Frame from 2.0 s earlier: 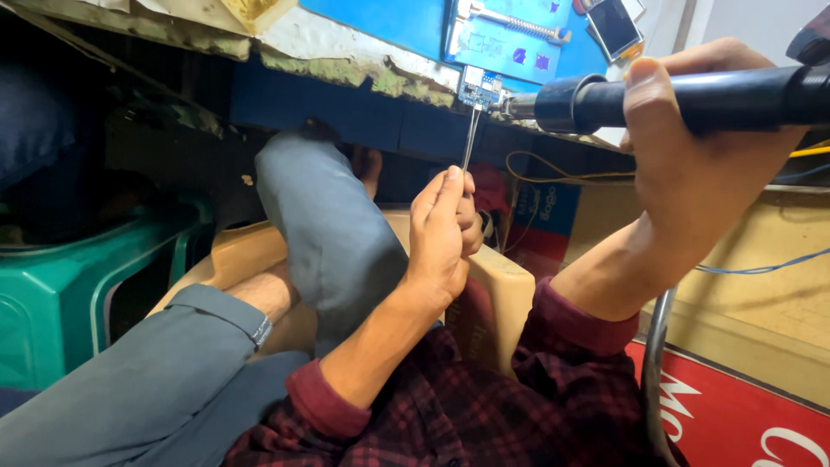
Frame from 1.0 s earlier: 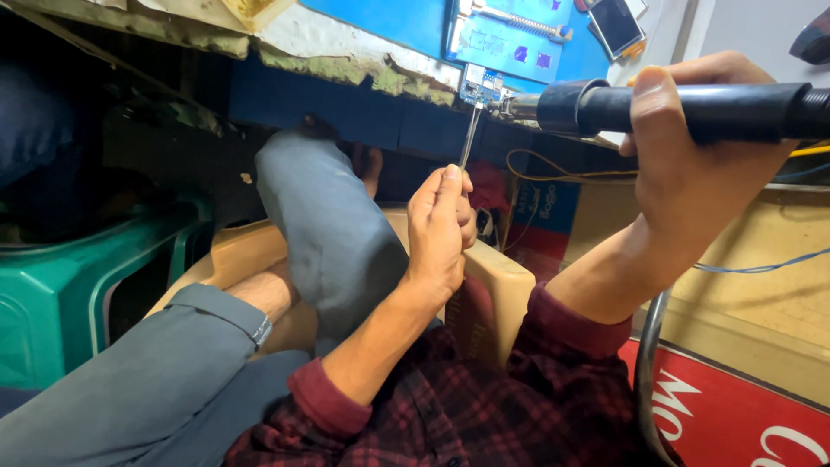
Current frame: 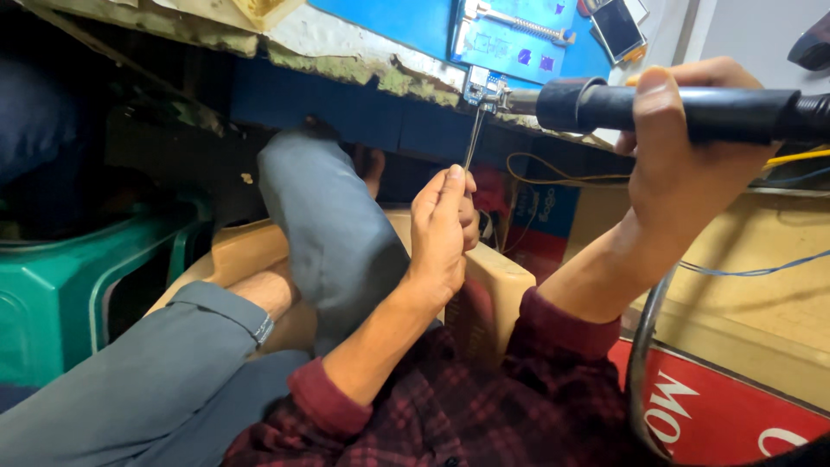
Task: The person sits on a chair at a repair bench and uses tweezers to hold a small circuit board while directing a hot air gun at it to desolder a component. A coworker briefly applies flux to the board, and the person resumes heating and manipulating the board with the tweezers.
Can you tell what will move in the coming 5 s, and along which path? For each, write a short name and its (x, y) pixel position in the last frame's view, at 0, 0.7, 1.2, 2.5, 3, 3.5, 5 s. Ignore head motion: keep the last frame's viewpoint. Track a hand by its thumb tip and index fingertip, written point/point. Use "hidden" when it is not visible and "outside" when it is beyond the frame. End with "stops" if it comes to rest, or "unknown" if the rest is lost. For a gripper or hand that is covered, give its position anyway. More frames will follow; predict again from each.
black hot air gun with hose: (659, 110) (670, 119) (671, 121) (659, 145) (646, 139) (652, 140) (689, 137)
right hand: (654, 81)/(663, 101) (671, 87)/(672, 109) (667, 90)/(674, 113) (656, 110)/(651, 127) (639, 105)/(643, 120) (653, 111)/(653, 125) (696, 105)/(693, 113)

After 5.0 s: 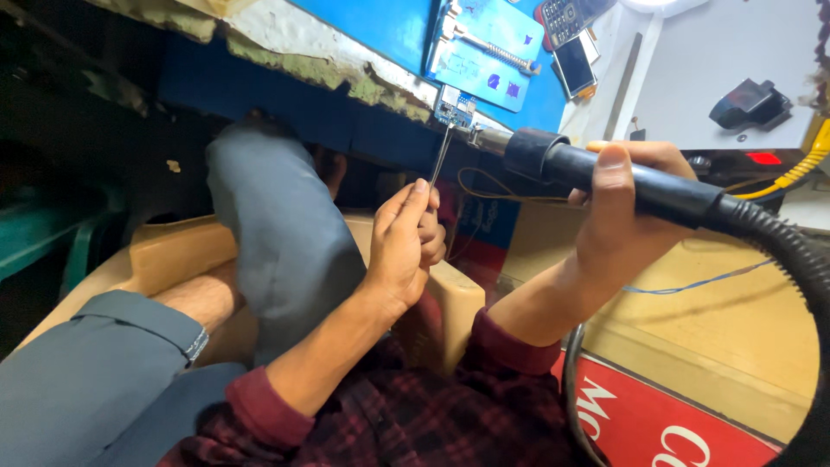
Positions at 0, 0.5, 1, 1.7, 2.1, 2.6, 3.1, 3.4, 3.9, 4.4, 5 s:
black hot air gun with hose: (607, 175) (611, 175) (616, 180) (617, 183) (633, 190) (639, 189) (641, 192) (641, 193) (644, 198) (639, 198) (632, 197)
left hand: (418, 183)/(431, 204) (422, 184)/(434, 206) (423, 186)/(437, 208) (425, 187)/(437, 209) (426, 189)/(440, 212) (427, 192)/(439, 214) stops
right hand: (614, 151)/(611, 156) (621, 149)/(617, 154) (625, 155)/(620, 159) (624, 159)/(623, 160) (643, 167)/(636, 172) (649, 163)/(648, 169) (649, 166)/(649, 172) (652, 166)/(652, 172) (655, 172)/(654, 174) (649, 175)/(642, 179) (641, 173)/(635, 180)

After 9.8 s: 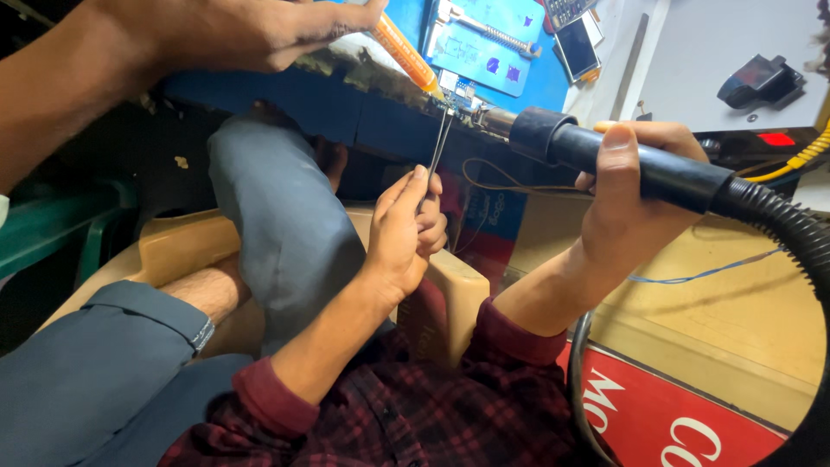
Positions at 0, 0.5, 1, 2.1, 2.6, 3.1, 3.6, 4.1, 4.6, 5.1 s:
metal tweezers: (434, 160) (437, 157) (437, 157) (437, 160) (431, 199) (401, 213) (409, 220) (409, 218) (411, 221) (415, 224)
black hot air gun with hose: (613, 158) (615, 159) (614, 157) (712, 182) (812, 297) (752, 361) (733, 345) (738, 349) stops
left hand: (418, 170)/(433, 191) (418, 170)/(432, 191) (419, 170)/(432, 191) (418, 171)/(434, 195) (416, 204)/(428, 229) (393, 209)/(403, 231) (404, 213)/(410, 233) (402, 212)/(408, 232) (405, 215)/(410, 235) (411, 213)/(412, 229)
right hand: (617, 131)/(622, 140) (618, 132)/(614, 147) (615, 132)/(615, 145) (763, 175)/(745, 179) outside/(780, 336) (782, 371)/(759, 350) (756, 353)/(737, 333) (761, 358)/(738, 339) (764, 368)/(739, 343) (723, 341)/(711, 324)

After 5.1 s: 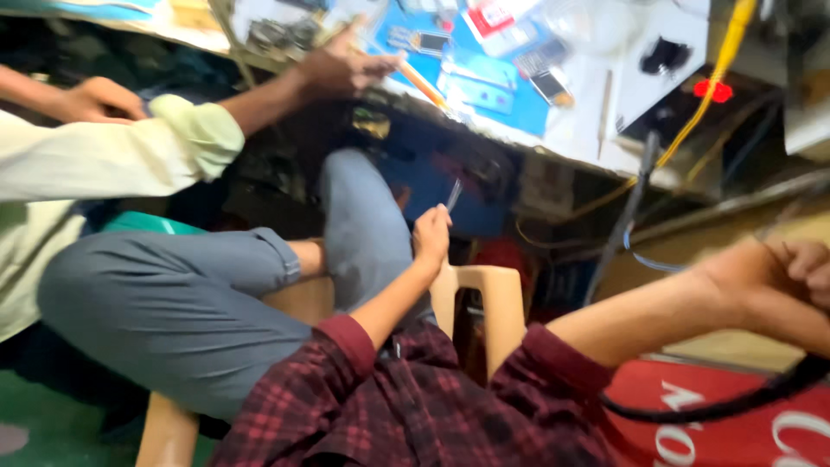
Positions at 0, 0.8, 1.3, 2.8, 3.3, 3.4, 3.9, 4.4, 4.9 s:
metal tweezers: (449, 208) (444, 207) (434, 212) (444, 201) (452, 179) (454, 168) (452, 147) stops
black hot air gun with hose: outside outside outside outside (601, 138) (586, 119) (555, 61) (548, 58) (531, 62)
left hand: (442, 194)/(448, 216) (453, 200)/(442, 219) (452, 220)/(444, 219) (444, 188)/(448, 214) (441, 177)/(461, 184) (444, 168)/(463, 178) (440, 151)/(458, 161) stops
right hand: outside/(829, 306) outside/(829, 292) outside outside (612, 122)/(609, 119) (599, 100)/(591, 107) (550, 35)/(563, 65) (539, 33)/(554, 60) (518, 36)/(532, 67)

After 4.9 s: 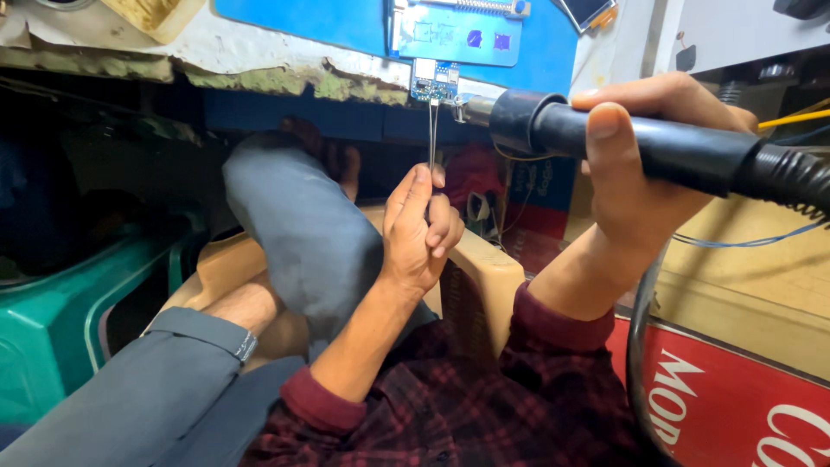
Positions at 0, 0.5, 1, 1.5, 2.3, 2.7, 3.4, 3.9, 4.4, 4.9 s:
metal tweezers: (432, 158) (431, 158) (432, 158) (433, 158) (434, 157) (434, 157) (434, 156) (433, 156) (434, 154) (440, 119)
black hot air gun with hose: (607, 137) (599, 136) (595, 136) (592, 138) (590, 148) (595, 147) (583, 148) (583, 147) (592, 138) (553, 80)
left hand: (415, 169)/(440, 184) (415, 169)/(440, 184) (416, 170)/(439, 185) (418, 169)/(441, 186) (418, 171)/(441, 186) (418, 170)/(442, 186) (419, 169)/(442, 185) (419, 171)/(442, 184) (422, 171)/(445, 184) (429, 135)/(448, 148)
right hand: (597, 110)/(594, 112) (590, 106)/(588, 108) (588, 113)/(587, 111) (580, 114)/(580, 118) (574, 130)/(580, 123) (574, 125)/(583, 123) (565, 131)/(578, 123) (567, 133)/(577, 122) (579, 121)/(588, 118) (529, 63)/(542, 64)

